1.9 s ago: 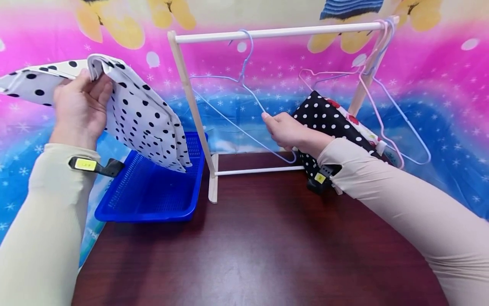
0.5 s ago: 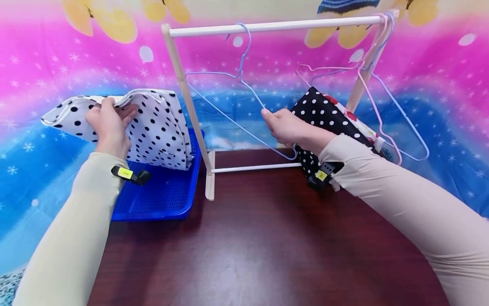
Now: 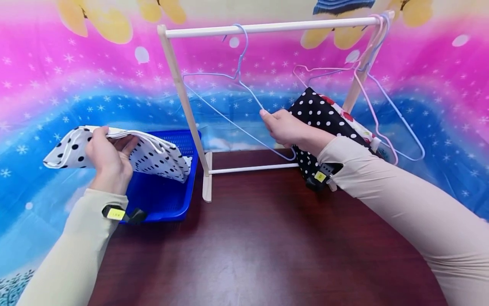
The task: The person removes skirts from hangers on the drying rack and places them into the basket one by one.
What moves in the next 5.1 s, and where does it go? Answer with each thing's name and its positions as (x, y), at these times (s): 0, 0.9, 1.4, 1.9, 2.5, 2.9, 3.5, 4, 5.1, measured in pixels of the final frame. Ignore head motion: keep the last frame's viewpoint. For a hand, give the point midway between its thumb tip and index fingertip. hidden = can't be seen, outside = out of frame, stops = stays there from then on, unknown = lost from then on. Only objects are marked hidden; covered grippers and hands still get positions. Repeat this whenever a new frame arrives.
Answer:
white skirt with black polka dots: (141, 151) (149, 175) (151, 170) (152, 166) (153, 160) (156, 156) (162, 157) (162, 167) (158, 161)
light blue wire hanger: (238, 99) (238, 100) (237, 101) (231, 101) (228, 102) stops
left hand: (109, 128) (117, 152) (129, 142) (136, 135) (138, 131) (142, 130) (154, 131) (167, 145) (162, 168)
right hand: (271, 121) (270, 121) (270, 121) (261, 122) stops

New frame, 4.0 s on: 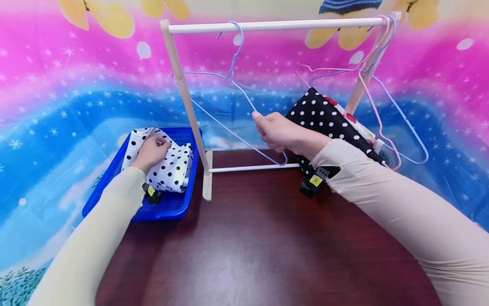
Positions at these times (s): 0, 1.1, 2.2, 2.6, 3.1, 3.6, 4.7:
white skirt with black polka dots: (163, 165) (157, 157) (167, 160) (167, 161) (150, 171) stops
light blue wire hanger: (231, 100) (230, 99) (224, 99) (218, 100) (210, 100) (205, 100) (200, 101)
left hand: (168, 142) (163, 165) (172, 178) stops
right hand: (261, 123) (261, 123) (254, 125) (248, 125) (237, 127) (229, 127) (219, 127)

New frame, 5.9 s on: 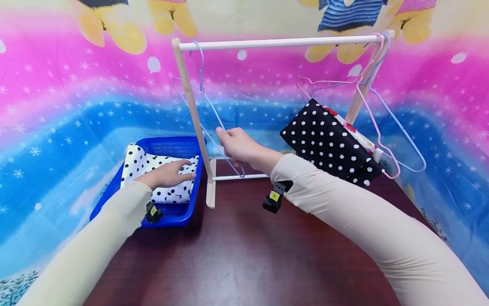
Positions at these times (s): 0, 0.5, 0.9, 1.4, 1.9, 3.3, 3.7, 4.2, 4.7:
left hand: (195, 168) (209, 172) (215, 174) (218, 176) (224, 178) (229, 180) (232, 181) (237, 181) (242, 184)
right hand: (222, 138) (223, 140) (221, 139) (220, 133) (225, 126) (254, 124) (262, 128) (273, 142) (281, 150)

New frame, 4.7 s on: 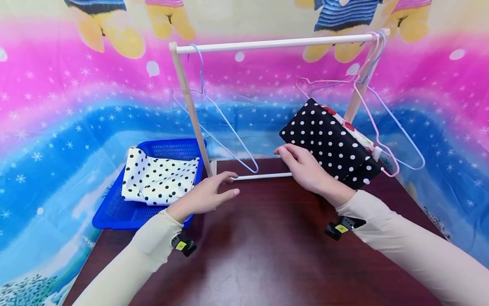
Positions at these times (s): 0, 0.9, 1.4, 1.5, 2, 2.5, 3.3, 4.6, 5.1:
pink wire hanger: (354, 101) (354, 101) (354, 101) (354, 101) (354, 101) (354, 101) (348, 101) (338, 102) (329, 103)
left hand: (241, 185) (256, 186) (269, 190) (272, 191) (284, 190) (291, 196) (306, 204) (300, 201) (299, 202)
right hand: (279, 151) (311, 149) (337, 140) (344, 136) (366, 123) (374, 116) (364, 119) (357, 125) (346, 127)

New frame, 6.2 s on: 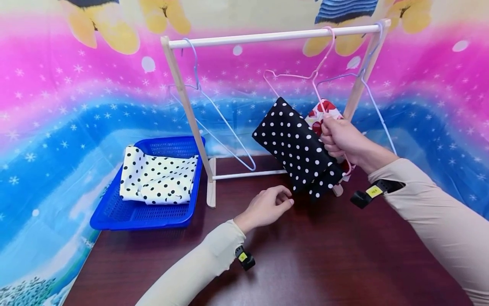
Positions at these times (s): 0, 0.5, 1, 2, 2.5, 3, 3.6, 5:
pink wire hanger: (313, 98) (303, 97) (298, 98) (275, 98) (270, 99) (265, 98) (257, 98) (256, 99)
left hand: (296, 199) (289, 194) (282, 190) (272, 185) (262, 181) (250, 178) (243, 175) (239, 162)
right hand: (331, 124) (322, 125) (317, 124) (291, 127) (288, 126) (282, 127) (275, 127) (276, 126)

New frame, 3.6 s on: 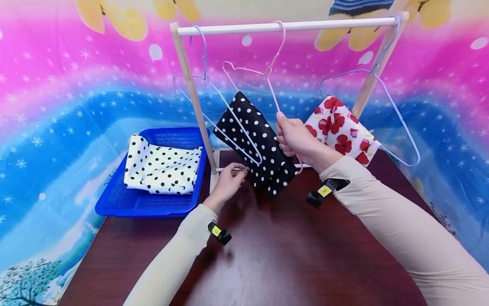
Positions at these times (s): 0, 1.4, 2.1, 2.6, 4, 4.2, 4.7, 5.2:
left hand: (248, 169) (244, 156) (240, 149) (243, 152) (236, 163) (237, 167) (235, 170) (231, 172)

